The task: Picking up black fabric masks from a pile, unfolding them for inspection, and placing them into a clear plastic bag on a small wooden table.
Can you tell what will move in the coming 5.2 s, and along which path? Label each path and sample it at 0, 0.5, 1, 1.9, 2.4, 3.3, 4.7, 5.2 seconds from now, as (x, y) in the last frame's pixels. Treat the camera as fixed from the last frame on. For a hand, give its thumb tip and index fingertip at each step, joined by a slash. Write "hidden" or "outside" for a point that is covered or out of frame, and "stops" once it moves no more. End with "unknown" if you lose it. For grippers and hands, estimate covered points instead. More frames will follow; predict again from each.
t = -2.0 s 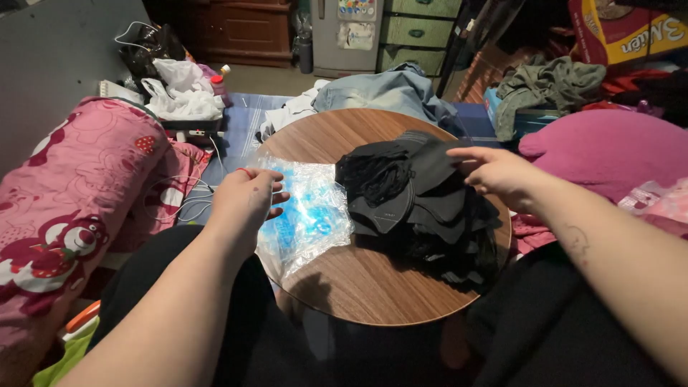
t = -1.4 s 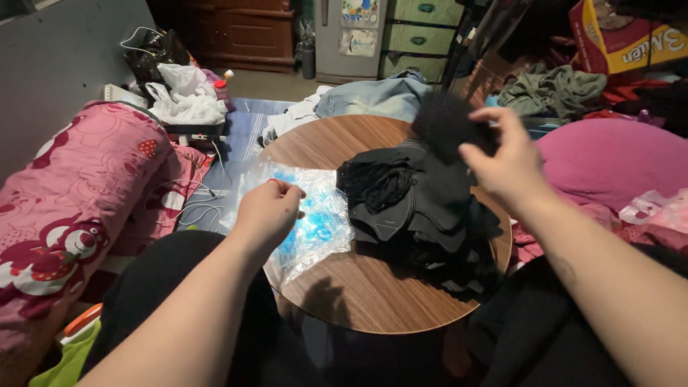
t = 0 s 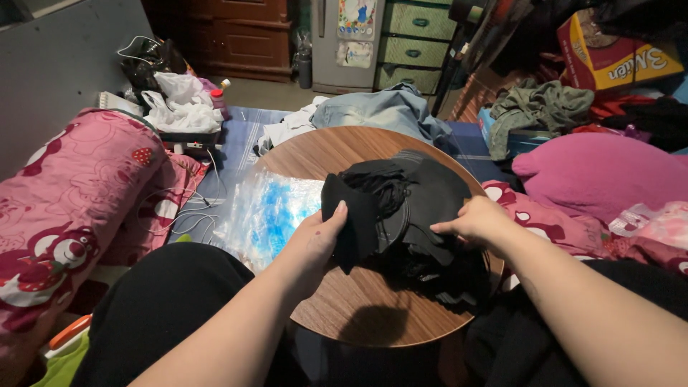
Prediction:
black fabric mask: (439, 197) (436, 197) (447, 159) (387, 246) (386, 244) (378, 236) (365, 236) (356, 231)
black fabric mask: hidden hidden hidden hidden hidden (437, 205) (447, 151) (400, 232)
left hand: (356, 196)/(360, 216) (359, 195)/(362, 217) (358, 202)/(358, 221) (363, 198)/(386, 221) (395, 204)/(399, 227) (380, 209)/(386, 227) (373, 205)/(373, 225) (374, 212)/(378, 231)
right hand: (431, 235)/(457, 224) (412, 233)/(434, 226) (479, 146)/(489, 148) (379, 216)/(383, 203) (378, 207)/(384, 202) (440, 183)/(445, 183) (476, 137)/(489, 132) (408, 200)/(411, 179)

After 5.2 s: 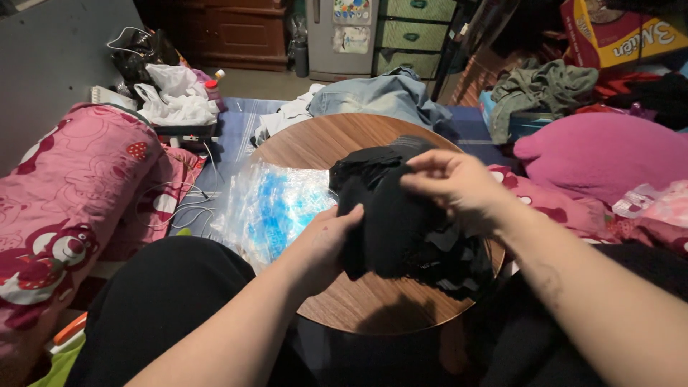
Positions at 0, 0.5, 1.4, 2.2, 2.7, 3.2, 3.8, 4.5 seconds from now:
black fabric mask: (398, 220) (387, 235) (387, 240) (376, 227) (369, 225) stops
black fabric mask: hidden hidden hidden hidden (438, 181) (438, 181) (436, 180) (425, 165)
left hand: (370, 201)/(376, 220) (364, 171)/(382, 212) (400, 211)/(392, 230) (381, 198)/(387, 220) (370, 197)/(374, 217) (377, 197)/(376, 215) (374, 199)/(376, 217) (371, 198)/(372, 216)
right hand: (405, 187)/(409, 165) (379, 200)/(383, 182) (375, 199)/(384, 189) (397, 176)/(392, 176) (435, 212)/(453, 218) (426, 199)/(449, 179) (405, 220)/(437, 175) (435, 165)/(440, 189)

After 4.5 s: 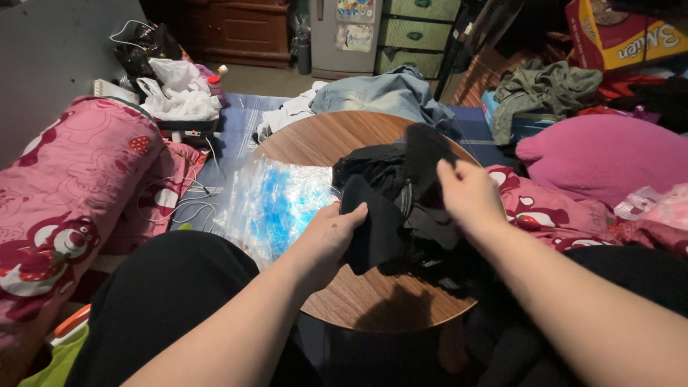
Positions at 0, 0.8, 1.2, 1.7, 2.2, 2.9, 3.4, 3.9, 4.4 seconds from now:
black fabric mask: (429, 163) (390, 226) (387, 231) (387, 234) (377, 219) (365, 212) stops
black fabric mask: hidden hidden hidden hidden hidden (442, 181) (442, 181) (440, 176) (452, 144)
left hand: (377, 195)/(376, 214) (374, 184)/(391, 212) (398, 192)/(393, 211) (401, 202)/(393, 219) (375, 187)/(379, 206) (361, 183)/(361, 201) stops
right hand: (440, 164)/(444, 189) (383, 199)/(388, 192) (385, 198)/(392, 191) (383, 201)/(393, 198) (382, 202)/(390, 203) (427, 195)/(466, 183) (416, 189)/(452, 166) (405, 208)/(418, 195) (464, 149)/(495, 124)

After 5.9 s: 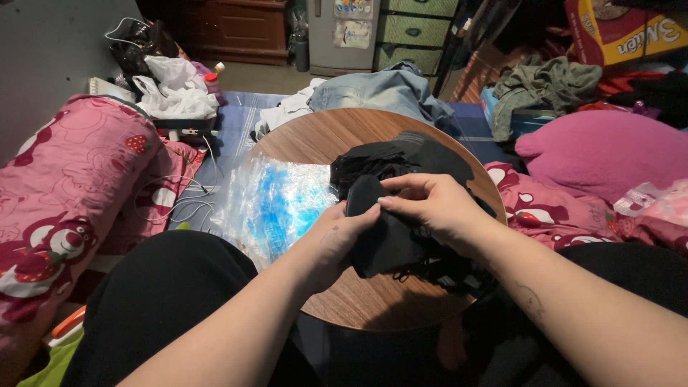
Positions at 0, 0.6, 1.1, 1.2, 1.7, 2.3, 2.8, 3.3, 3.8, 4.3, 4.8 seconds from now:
black fabric mask: (384, 230) (369, 210) (364, 207) (364, 208) (363, 208) (366, 214) hidden hidden hidden hidden hidden
black fabric mask: hidden hidden (441, 183) (441, 183) (438, 180) (439, 140) (388, 227) (387, 232) (387, 232) (362, 202) (359, 203)
left hand: (399, 194)/(389, 214) (365, 177)/(367, 190) (361, 180)/(360, 193) (364, 179)/(363, 193) (362, 182)/(362, 196) (374, 183)/(368, 198) (395, 199)/(392, 215) (389, 168)/(392, 215) (406, 205)/(392, 220) (358, 172)/(360, 188) (356, 176)/(356, 190)
right hand: (377, 208)/(378, 185) (400, 187)/(404, 184) (431, 196)/(464, 193) (434, 200)/(461, 202) (427, 212)/(441, 197) (451, 123)/(453, 123) (373, 206)/(379, 197) (384, 202)/(395, 199) (381, 203)/(398, 198) (401, 179)/(409, 181) (441, 216)/(459, 193)

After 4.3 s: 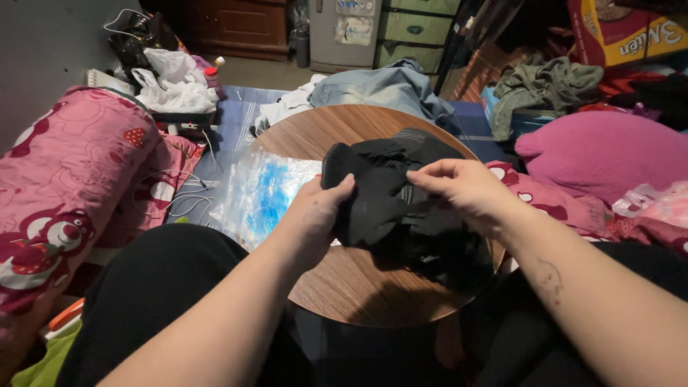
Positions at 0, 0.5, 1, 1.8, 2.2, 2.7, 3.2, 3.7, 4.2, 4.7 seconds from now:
black fabric mask: (364, 198) (361, 199) (361, 199) (367, 216) hidden hidden hidden hidden hidden hidden
black fabric mask: hidden (438, 186) (437, 183) (424, 169) (391, 219) (388, 226) (387, 227) (386, 227) (372, 203) (357, 197)
left hand: (361, 168)/(362, 184) (359, 172)/(358, 186) (360, 174)/(357, 189) (382, 183)/(373, 198) (396, 188)/(391, 204) (409, 185)/(397, 206) (413, 196)/(396, 212) (406, 195)/(393, 221) (370, 172)/(370, 191) (349, 163)/(350, 182)
right hand: (403, 176)/(411, 178) (441, 214)/(459, 191) (420, 224)/(433, 219) (438, 133)/(442, 134) (384, 186)/(391, 178) (384, 197)/(393, 186) (382, 192)/(391, 170) (388, 187)/(383, 172) (400, 189)/(402, 181) (446, 208)/(459, 208)

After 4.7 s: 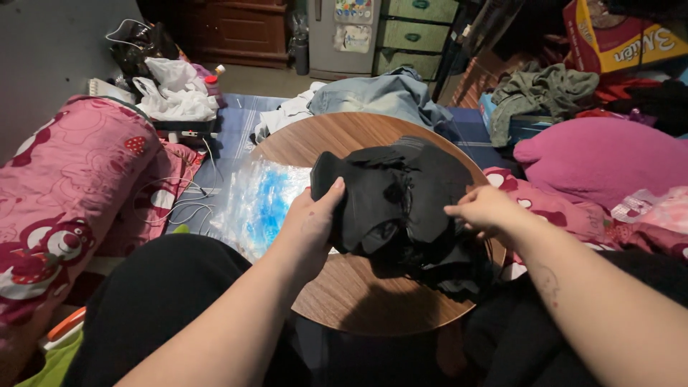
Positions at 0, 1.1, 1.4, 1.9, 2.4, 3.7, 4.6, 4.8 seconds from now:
black fabric mask: (357, 204) (358, 207) (367, 214) hidden hidden hidden hidden hidden
black fabric mask: (435, 193) (442, 157) (433, 147) (392, 229) (389, 233) (370, 203) stops
left hand: (348, 171)/(350, 189) (356, 176)/(355, 192) (369, 187)/(365, 206) (396, 205)/(392, 229) (389, 175)/(387, 211) (361, 171)/(368, 191) (364, 173)/(366, 193) (363, 175)/(362, 194)
right hand: (445, 213)/(457, 214) (477, 136)/(486, 129) (472, 122)/(477, 112) (383, 195)/(388, 182) (385, 195)/(390, 186) (431, 166)/(429, 182) (433, 185)/(441, 174) (414, 185)/(431, 170)

